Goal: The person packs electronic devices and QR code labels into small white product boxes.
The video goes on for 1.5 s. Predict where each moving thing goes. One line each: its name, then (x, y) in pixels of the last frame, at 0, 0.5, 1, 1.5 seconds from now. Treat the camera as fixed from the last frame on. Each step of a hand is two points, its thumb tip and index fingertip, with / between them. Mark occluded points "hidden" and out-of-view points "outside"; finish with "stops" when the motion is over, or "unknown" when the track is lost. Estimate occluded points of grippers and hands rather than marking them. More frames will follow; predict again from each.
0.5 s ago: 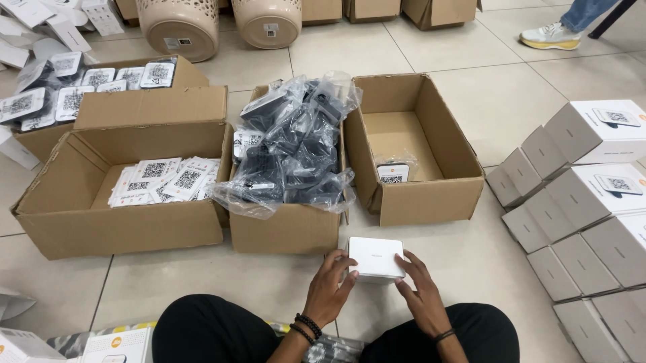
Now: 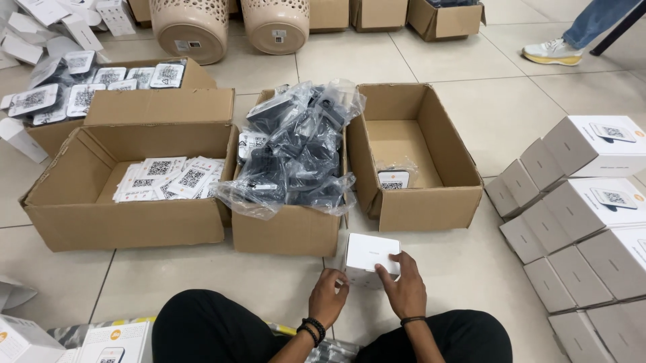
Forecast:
small white product box: (371, 260) (371, 259) (363, 285) outside
left hand: (347, 287)/(345, 283) (367, 266)/(368, 234) (352, 306)/(353, 255) outside
right hand: (381, 266)/(395, 257) (374, 267)/(391, 239) (371, 310)/(365, 253) outside

